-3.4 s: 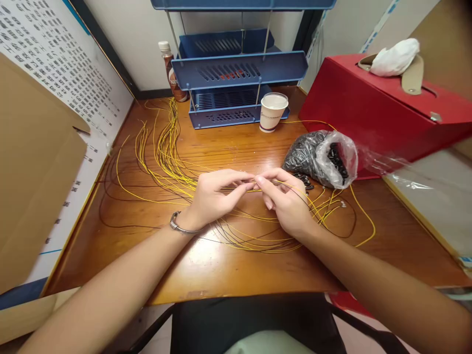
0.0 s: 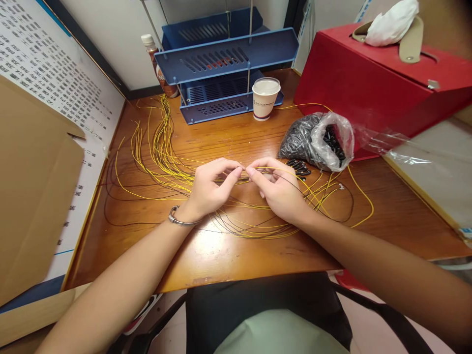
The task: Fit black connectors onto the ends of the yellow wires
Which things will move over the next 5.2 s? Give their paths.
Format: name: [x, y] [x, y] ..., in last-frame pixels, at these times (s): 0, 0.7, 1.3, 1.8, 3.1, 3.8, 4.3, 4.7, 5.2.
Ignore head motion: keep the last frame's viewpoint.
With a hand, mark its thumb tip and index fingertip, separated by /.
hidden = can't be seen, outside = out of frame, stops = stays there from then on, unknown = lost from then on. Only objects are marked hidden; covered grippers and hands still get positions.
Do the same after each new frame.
yellow and dark brown wire pair: [288, 179] [286, 181] [287, 181] [288, 182] [287, 193] [287, 195] stops
left hand: [243, 171]/[244, 175] [241, 170]/[242, 181] [241, 169]/[241, 178] [243, 171]/[242, 177] [239, 168]/[238, 167] [241, 170]/[240, 169] [242, 171]/[240, 169] stops
right hand: [244, 167]/[248, 172] [243, 171]/[246, 174] [243, 171]/[246, 173] [243, 174]/[245, 173] [253, 166]/[252, 166] [250, 171]/[248, 172] stops

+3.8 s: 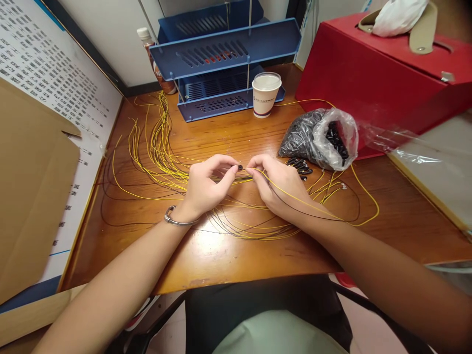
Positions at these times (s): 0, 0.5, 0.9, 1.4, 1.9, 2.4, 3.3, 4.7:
yellow and dark brown wire pair: [287, 196] [287, 196] [288, 197] [288, 197] [288, 198] [287, 197] [289, 196] [291, 181]

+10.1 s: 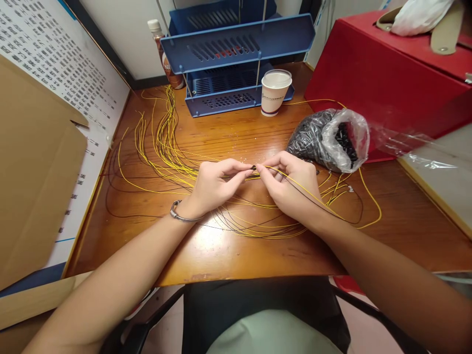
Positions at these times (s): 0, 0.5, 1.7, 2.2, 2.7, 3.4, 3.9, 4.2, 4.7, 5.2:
yellow and dark brown wire pair: [299, 186] [300, 180] [300, 174] [299, 178] [297, 181] [296, 181] [297, 179] [296, 185] [296, 181] [297, 178]

